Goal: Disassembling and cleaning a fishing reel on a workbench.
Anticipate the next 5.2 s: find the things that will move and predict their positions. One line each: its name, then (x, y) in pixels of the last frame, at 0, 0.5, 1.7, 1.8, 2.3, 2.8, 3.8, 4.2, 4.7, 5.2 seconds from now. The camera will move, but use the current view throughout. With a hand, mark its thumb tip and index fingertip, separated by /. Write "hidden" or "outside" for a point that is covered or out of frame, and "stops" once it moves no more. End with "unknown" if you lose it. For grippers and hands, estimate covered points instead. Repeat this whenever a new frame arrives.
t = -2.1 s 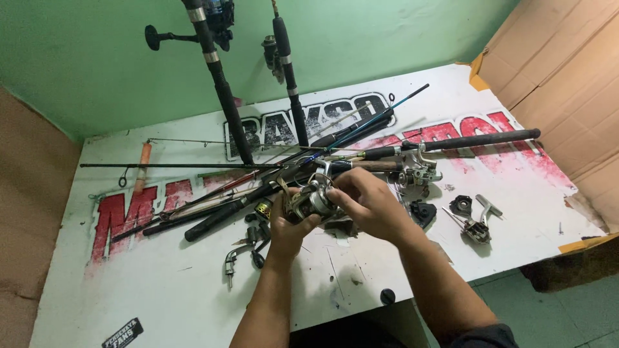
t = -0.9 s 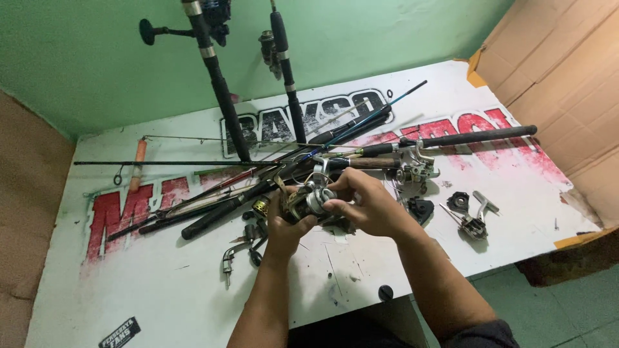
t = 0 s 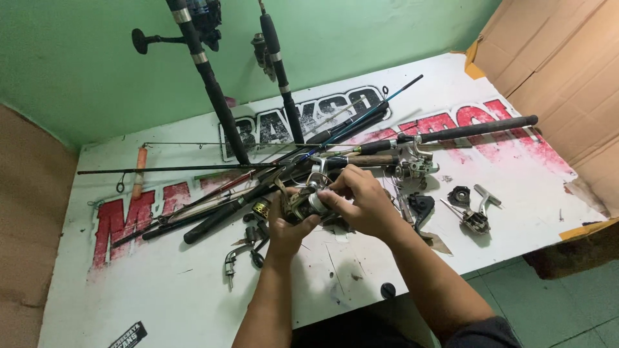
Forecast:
left hand: (324, 218)/(302, 193) (314, 216)/(295, 193) (316, 215)/(296, 192) (317, 216)/(295, 192) (319, 216)/(298, 193) (319, 214)/(296, 193) (313, 213)/(292, 193) (316, 214)/(293, 194) (312, 211)/(291, 191) (320, 217)/(296, 194)
right hand: (322, 197)/(331, 190) (322, 203)/(314, 185) (322, 205)/(325, 191) (319, 203)/(325, 194) (322, 203)/(319, 185) (320, 192)/(326, 189) (316, 198)/(310, 179) (314, 194)/(320, 187) (319, 200)/(317, 178) (324, 194)/(326, 191)

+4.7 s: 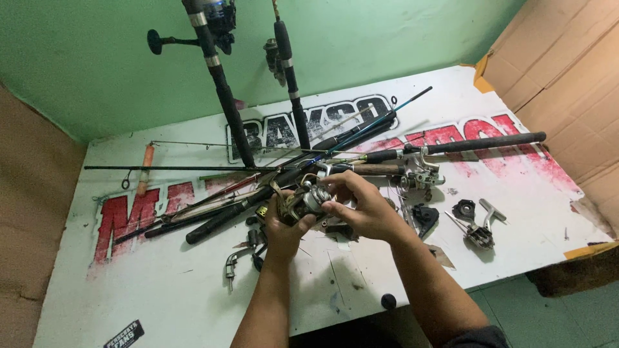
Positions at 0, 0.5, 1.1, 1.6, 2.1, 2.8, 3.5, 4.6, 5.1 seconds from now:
right hand: (324, 205)/(323, 183) (330, 199)/(332, 197) (333, 200)/(324, 194) (332, 205)/(325, 197) (329, 194)/(340, 203) (334, 200)/(326, 193) (331, 195)/(341, 205) (330, 195)/(340, 203) (324, 206)/(321, 188)

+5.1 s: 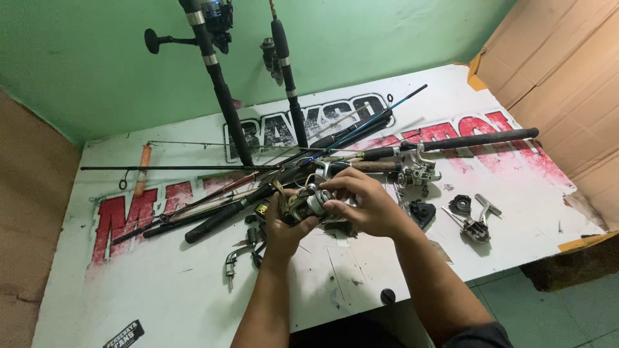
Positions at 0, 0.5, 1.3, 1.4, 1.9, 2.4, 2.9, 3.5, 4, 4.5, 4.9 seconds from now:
silver spinning reel with gold bail: (308, 203) (309, 204) (306, 205) (307, 205) (308, 208) (308, 202) (281, 200) (291, 195) (284, 198) (290, 197) (295, 198)
small grey rag: (339, 228) (339, 228) (339, 228) (339, 228) (339, 228) (339, 228) (339, 228) (331, 221) (295, 188) (298, 189) (302, 195)
left hand: (321, 219)/(299, 194) (319, 220)/(300, 196) (312, 217)/(299, 194) (316, 222)/(301, 194) (316, 221)/(303, 193) (316, 221)/(300, 197) (257, 206)/(278, 198) (276, 202)/(276, 187) (295, 205)/(279, 191) stops
right hand: (323, 204)/(321, 186) (334, 195)/(331, 190) (333, 203)/(323, 199) (336, 201)/(325, 200) (336, 207)/(325, 203) (332, 197)/(333, 193) (379, 183)/(380, 178) (343, 216)/(342, 210) (307, 192)/(301, 184) (311, 201)/(304, 196) (310, 205)/(305, 198)

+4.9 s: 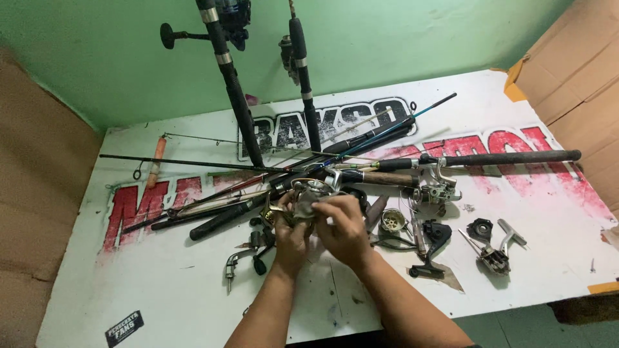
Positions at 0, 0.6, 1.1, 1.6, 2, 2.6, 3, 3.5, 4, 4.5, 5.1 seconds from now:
silver spinning reel with gold bail: (303, 202) (305, 202) (303, 209) (302, 213) (307, 210) (310, 210) (311, 215) stops
small grey rag: (308, 204) (304, 218) (306, 214) (309, 220) (319, 209) (315, 219) (317, 222) (321, 222) (315, 218) (311, 216) (305, 220)
left hand: (308, 211)/(290, 191) (304, 209)/(301, 201) (314, 219)/(306, 201) (311, 220)/(301, 198) (316, 219)/(310, 200) (314, 218)/(308, 202) (321, 220)/(315, 203) (320, 226)/(316, 209) (321, 226)/(317, 206) (312, 224)/(307, 205) (311, 224)/(306, 207)
right hand: (318, 211)/(313, 204) (317, 216)/(311, 210) (325, 212)/(315, 204) (332, 210)/(323, 203) (342, 201)/(331, 193) (335, 208)/(328, 198) (337, 211)/(327, 203) (339, 208)/(332, 200) (332, 210)/(325, 202) (333, 206)/(323, 199) (329, 211)/(320, 205)

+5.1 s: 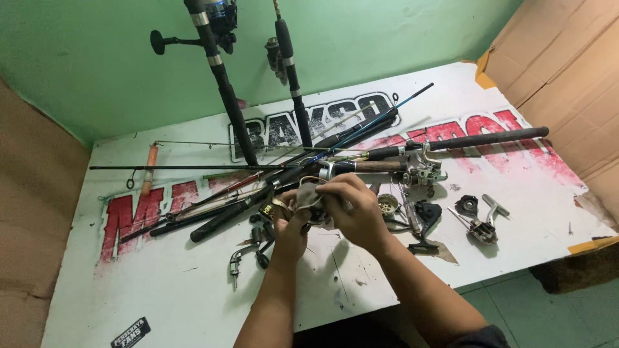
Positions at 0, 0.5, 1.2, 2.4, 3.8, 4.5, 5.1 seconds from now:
right hand: (325, 194)/(317, 188) (325, 197)/(316, 195) (325, 204)/(317, 198) (321, 212)/(307, 202) (327, 208)/(313, 197) (327, 204)/(316, 196) (322, 206)/(317, 196)

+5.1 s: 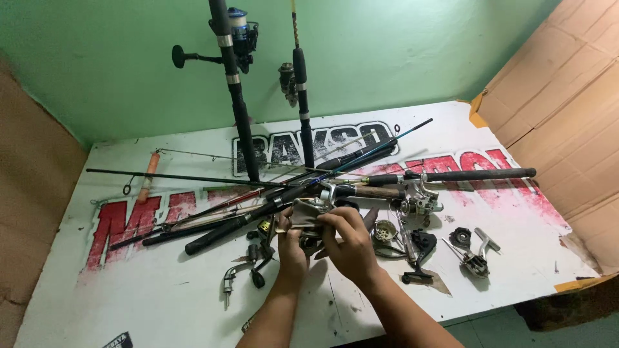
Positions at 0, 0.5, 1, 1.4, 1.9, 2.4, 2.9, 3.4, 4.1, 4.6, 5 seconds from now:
small grey rag: (304, 215) (305, 216) (303, 225) (309, 227) (308, 223) (310, 230) (308, 227) (311, 234) (312, 231) (316, 230) (333, 227)
left hand: (298, 231)/(301, 209) (296, 224)/(301, 210) (302, 233)/(304, 214) (306, 230)/(305, 213) (302, 225)/(311, 215) (295, 229)/(296, 212) (300, 222)/(304, 211) (298, 230)/(301, 210) (295, 222)/(292, 214) (296, 225)/(296, 214) (303, 226)/(301, 216)
right hand: (325, 227)/(322, 217) (323, 238)/(318, 228) (324, 234)/(321, 228) (320, 241)/(318, 239) (326, 234)/(321, 227) (323, 239)/(321, 234) (327, 237)/(322, 225) (325, 235)/(324, 231) (331, 230)/(323, 225) (332, 228)/(327, 223) (338, 220)/(338, 212)

